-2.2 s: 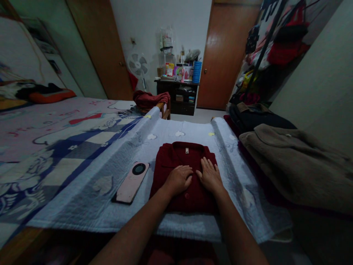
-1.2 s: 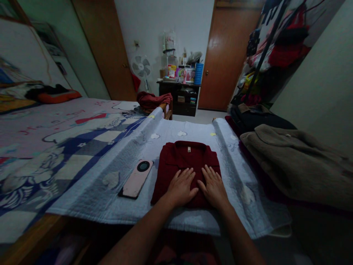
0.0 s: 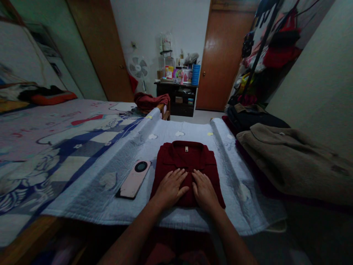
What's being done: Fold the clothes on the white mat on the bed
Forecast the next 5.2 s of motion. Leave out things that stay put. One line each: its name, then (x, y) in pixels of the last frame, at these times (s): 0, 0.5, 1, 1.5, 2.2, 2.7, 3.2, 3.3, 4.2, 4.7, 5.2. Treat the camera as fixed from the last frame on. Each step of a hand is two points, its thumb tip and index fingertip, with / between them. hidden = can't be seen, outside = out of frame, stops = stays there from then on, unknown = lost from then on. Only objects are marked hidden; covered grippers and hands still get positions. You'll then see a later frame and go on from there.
left hand: (188, 188)/(188, 174) (172, 183)/(173, 170) (166, 152)/(159, 146) (165, 151)/(166, 147) (189, 175)/(183, 162) unknown
right hand: (195, 183)/(191, 173) (195, 183)/(191, 173) (196, 184)/(191, 174) (196, 184)/(192, 174) (195, 184)/(192, 173) (212, 159)/(213, 158) (207, 153)/(210, 152) (208, 153)/(210, 151) (208, 151)/(210, 151) (194, 169)/(196, 160) (194, 169)/(196, 160)

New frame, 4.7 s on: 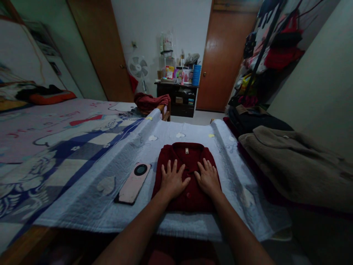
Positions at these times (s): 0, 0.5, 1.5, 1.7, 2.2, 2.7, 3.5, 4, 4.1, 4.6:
left hand: (190, 179)/(184, 165) (190, 184)/(187, 172) (188, 186)/(187, 173) stops
right hand: (195, 173)/(198, 163) (196, 172)/(198, 163) (197, 183)/(195, 175) (200, 185)/(198, 177) (201, 187)/(202, 178) (194, 190)/(193, 179) (193, 191)/(193, 178) (196, 190)/(193, 179) (198, 191)/(193, 179) (204, 194)/(194, 180)

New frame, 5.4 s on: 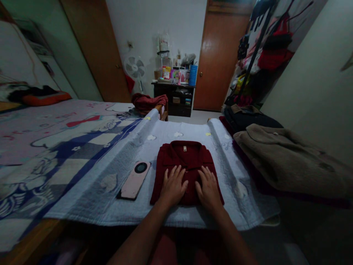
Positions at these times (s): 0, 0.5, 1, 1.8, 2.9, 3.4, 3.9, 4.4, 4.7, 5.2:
left hand: (186, 181)/(185, 170) (187, 181)/(185, 170) (187, 182)/(185, 170) (187, 182)/(185, 170) (187, 182)/(186, 170) (187, 182)/(186, 170) (185, 182)/(185, 170) (183, 183)/(184, 173) (182, 184)/(178, 172) (175, 187)/(173, 172)
right hand: (198, 182)/(198, 172) (193, 183)/(192, 173) (197, 183)/(202, 172) (205, 180)/(204, 173) (192, 166)/(199, 156) (195, 162)/(204, 153) (188, 169)/(188, 162) unknown

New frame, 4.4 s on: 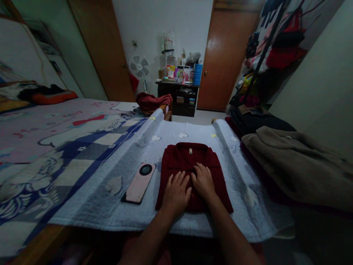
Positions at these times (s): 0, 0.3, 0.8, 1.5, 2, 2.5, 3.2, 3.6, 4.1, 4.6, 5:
left hand: (190, 188)/(190, 177) (189, 189)/(185, 176) (181, 191)/(179, 175) (182, 168)/(181, 158) (183, 166)/(178, 155) (183, 159)/(176, 157) (181, 154)/(177, 146) (181, 156)/(181, 150) (180, 156)/(180, 147) (181, 149)/(178, 144) (178, 146)/(179, 144)

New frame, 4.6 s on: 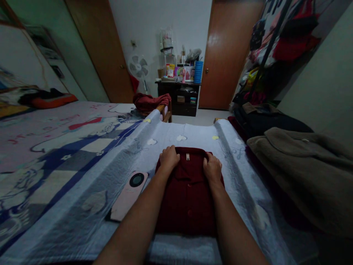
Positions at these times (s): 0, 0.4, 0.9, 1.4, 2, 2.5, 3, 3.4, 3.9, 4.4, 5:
left hand: (177, 155)/(175, 149) (175, 151)/(176, 148) (175, 150)/(177, 148) (175, 150)/(175, 148) (196, 162)/(202, 157) (200, 166)/(203, 156) (199, 164)/(202, 153) stops
right hand: (206, 159)/(205, 154) (206, 159)/(206, 154) (209, 160)/(206, 153) (209, 156)/(211, 153) (211, 160)/(207, 154) (208, 160)/(206, 153) (204, 157)/(205, 153) (212, 157)/(211, 158) (213, 158)/(213, 158) (216, 159)/(215, 157) (209, 156)/(208, 150)

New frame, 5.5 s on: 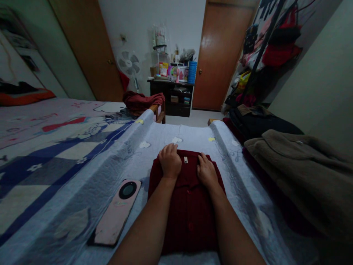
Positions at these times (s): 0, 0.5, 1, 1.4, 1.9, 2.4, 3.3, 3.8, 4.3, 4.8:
left hand: (175, 153)/(178, 146) (171, 150)/(171, 153) (173, 152)/(174, 151) (174, 151)/(175, 152) (170, 150)/(174, 152) (167, 152)/(170, 153) (170, 151)/(170, 153) (178, 155)/(177, 155) (180, 160)/(176, 155) (180, 159)/(176, 155)
right hand: (200, 165)/(198, 155) (199, 165)/(198, 155) (199, 165)/(201, 153) (206, 161)/(206, 151) (205, 164)/(202, 153) unknown

